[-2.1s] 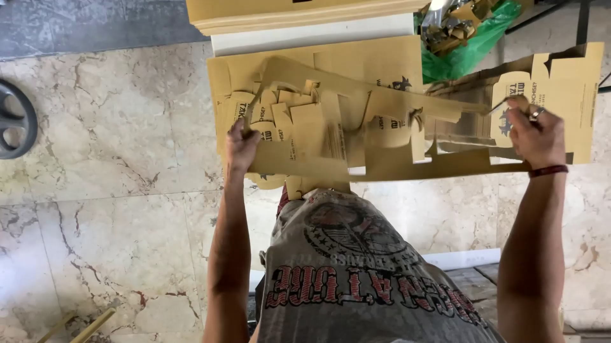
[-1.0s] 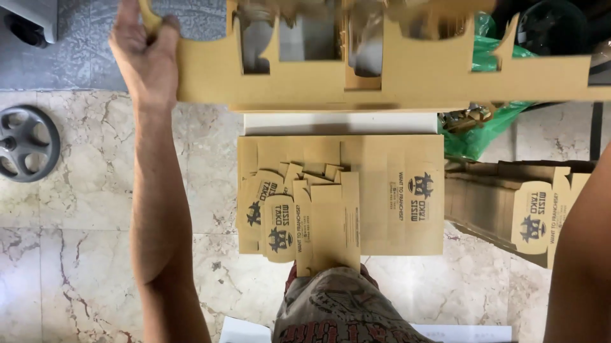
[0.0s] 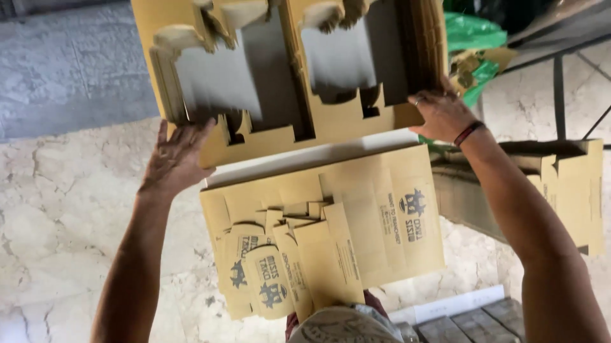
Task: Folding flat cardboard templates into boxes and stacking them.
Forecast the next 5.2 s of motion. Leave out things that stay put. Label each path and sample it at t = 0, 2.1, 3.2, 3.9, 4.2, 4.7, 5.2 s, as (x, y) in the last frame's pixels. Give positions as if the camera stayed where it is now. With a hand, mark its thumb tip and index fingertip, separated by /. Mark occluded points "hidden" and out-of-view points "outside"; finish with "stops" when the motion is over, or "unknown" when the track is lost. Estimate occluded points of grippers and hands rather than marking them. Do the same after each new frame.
cardboard offcut frame with cut-out holes: (296, 62) (307, 110) stops
bunch of die-cut printed box blanks: (294, 265) (296, 262) (269, 277) (467, 257) (581, 222) (556, 197) (539, 196)
left hand: (210, 169)/(212, 120) (288, 252)/(286, 220) (228, 276)/(238, 253) (450, 242)/(473, 217) (556, 180)/(574, 173) (548, 158)/(536, 148) (519, 150)/(562, 125)
right hand: (407, 128)/(409, 98) (308, 309)/(314, 304) (291, 309)/(297, 302) (477, 288)/(463, 290) (578, 257)/(559, 264) (526, 243)/(540, 242) (515, 242)/(535, 242)

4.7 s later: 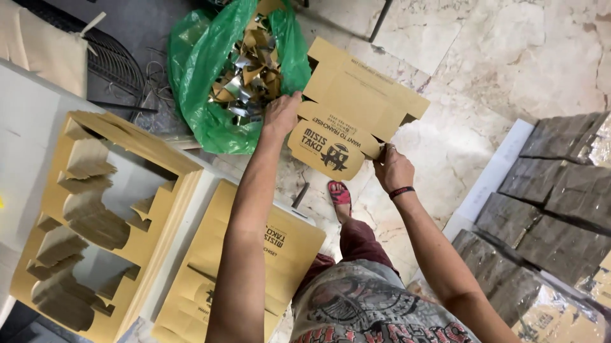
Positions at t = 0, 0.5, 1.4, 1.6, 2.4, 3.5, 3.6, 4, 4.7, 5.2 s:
bunch of die-cut printed box blanks: (353, 110) (349, 122) stops
bunch of rectangular printed cardboard sheets: (248, 272) (248, 272) (248, 272) (248, 272) (248, 272) (248, 272) (248, 272) (221, 297) (215, 303) (219, 293)
left hand: (300, 102)/(296, 96) (279, 119)/(268, 83) (171, 330)/(152, 327) (161, 328)/(155, 318) (165, 325)/(158, 320) (176, 332)/(177, 327) (172, 341)/(172, 336) outside outside outside
right hand: (373, 164)/(389, 147) (370, 167)/(394, 144) (319, 223)/(320, 219) (315, 229)/(319, 225) (334, 219)/(329, 218) (219, 315)/(206, 311) (195, 338)/(182, 332) outside outside outside

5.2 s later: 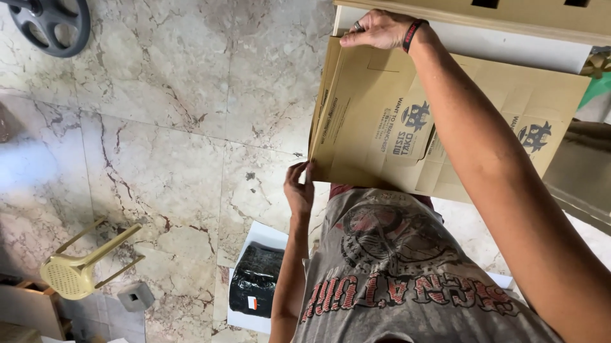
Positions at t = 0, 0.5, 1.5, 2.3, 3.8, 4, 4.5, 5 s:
bunch of rectangular printed cardboard sheets: (439, 129) (436, 124) (449, 132) (456, 129) (481, 146) (488, 156) (484, 163) (460, 142)
left hand: (309, 165)/(309, 162) (310, 174)/(310, 157) (336, 53)/(336, 39) (341, 43)/(342, 38) (333, 149)/(344, 146) (329, 148)/(351, 141) (337, 182)/(360, 167) (373, 169)/(372, 163)
right hand: (340, 46)/(371, 34) (374, 104)/(373, 88) (479, 250)/(484, 248) (483, 236)/(487, 234) (451, 229)/(449, 228) (453, 215)/(443, 214) (427, 203)/(406, 208) (475, 205)/(443, 201)

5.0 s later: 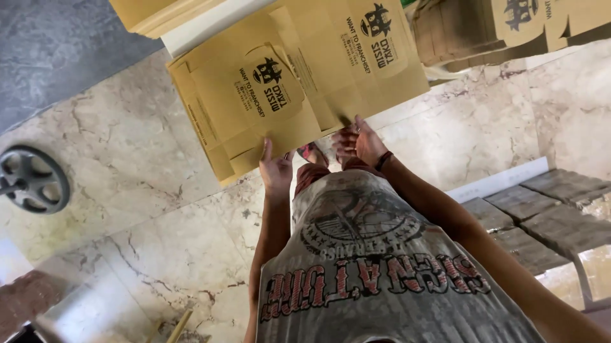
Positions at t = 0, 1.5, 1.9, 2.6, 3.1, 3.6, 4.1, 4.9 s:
bunch of rectangular printed cardboard sheets: (301, 71) (297, 108) (300, 100) (302, 98) (300, 95) (307, 98) (311, 104) (316, 101)
left hand: (261, 139)/(266, 136) (398, 92)/(354, 51) (396, 94)/(355, 50) (368, 100)/(380, 59) (357, 100)/(378, 65) (320, 143)/(348, 103) (329, 149)/(353, 101) (309, 114)/(342, 82)
right hand: (358, 112)/(339, 127) (399, 98)/(403, 107) (396, 98)/(410, 106) (367, 13)/(368, 36) (437, 38)/(454, 31) (328, 157)/(331, 163) (332, 159)/(338, 166) (341, 156)/(347, 173)

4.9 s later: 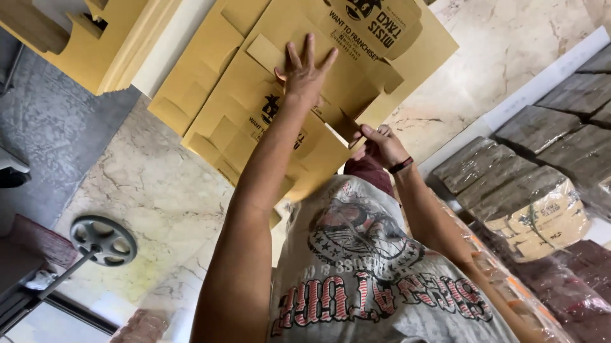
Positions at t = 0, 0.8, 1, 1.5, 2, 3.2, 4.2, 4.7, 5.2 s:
left hand: (313, 97)/(335, 47) (390, 78)/(369, 23) (389, 79)/(374, 22) (360, 83)/(377, 40) (362, 66)/(381, 21) (359, 70)/(385, 22) (338, 73)/(379, 34) (302, 81)/(304, 36) (308, 84)/(317, 28)
right hand: (363, 129)/(377, 145) (383, 95)/(385, 107) (386, 93)/(388, 102) (388, 89)/(379, 98) (382, 81)/(379, 90) (380, 81)/(389, 100) (394, 75)/(390, 95) (339, 133)/(329, 130) (336, 136)/(331, 135)

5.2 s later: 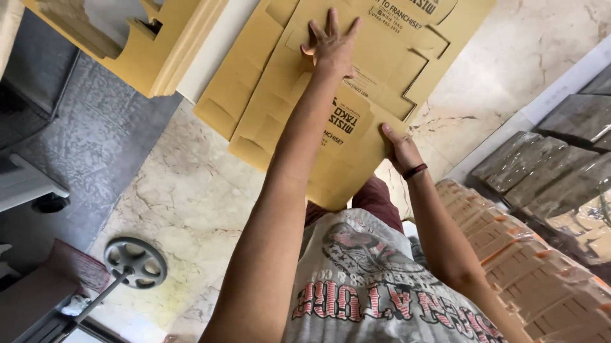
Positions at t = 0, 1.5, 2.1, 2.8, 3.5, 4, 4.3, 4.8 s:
bunch of rectangular printed cardboard sheets: (361, 76) (339, 123) (336, 132) (338, 122) stops
left hand: (350, 75)/(358, 18) (335, 175)/(329, 141) (328, 177)/(321, 139) (297, 183)/(302, 186) (300, 184)/(304, 182) (303, 180)/(312, 181) (300, 181)/(310, 179) (296, 174)/(303, 174)
right hand: (383, 126)/(375, 127) (343, 211)/(341, 207) (347, 214)/(347, 216) (349, 212)/(351, 216) (350, 206)/(353, 204) (348, 208)/(349, 207) (351, 206)/(351, 204) (347, 206)/(346, 205)

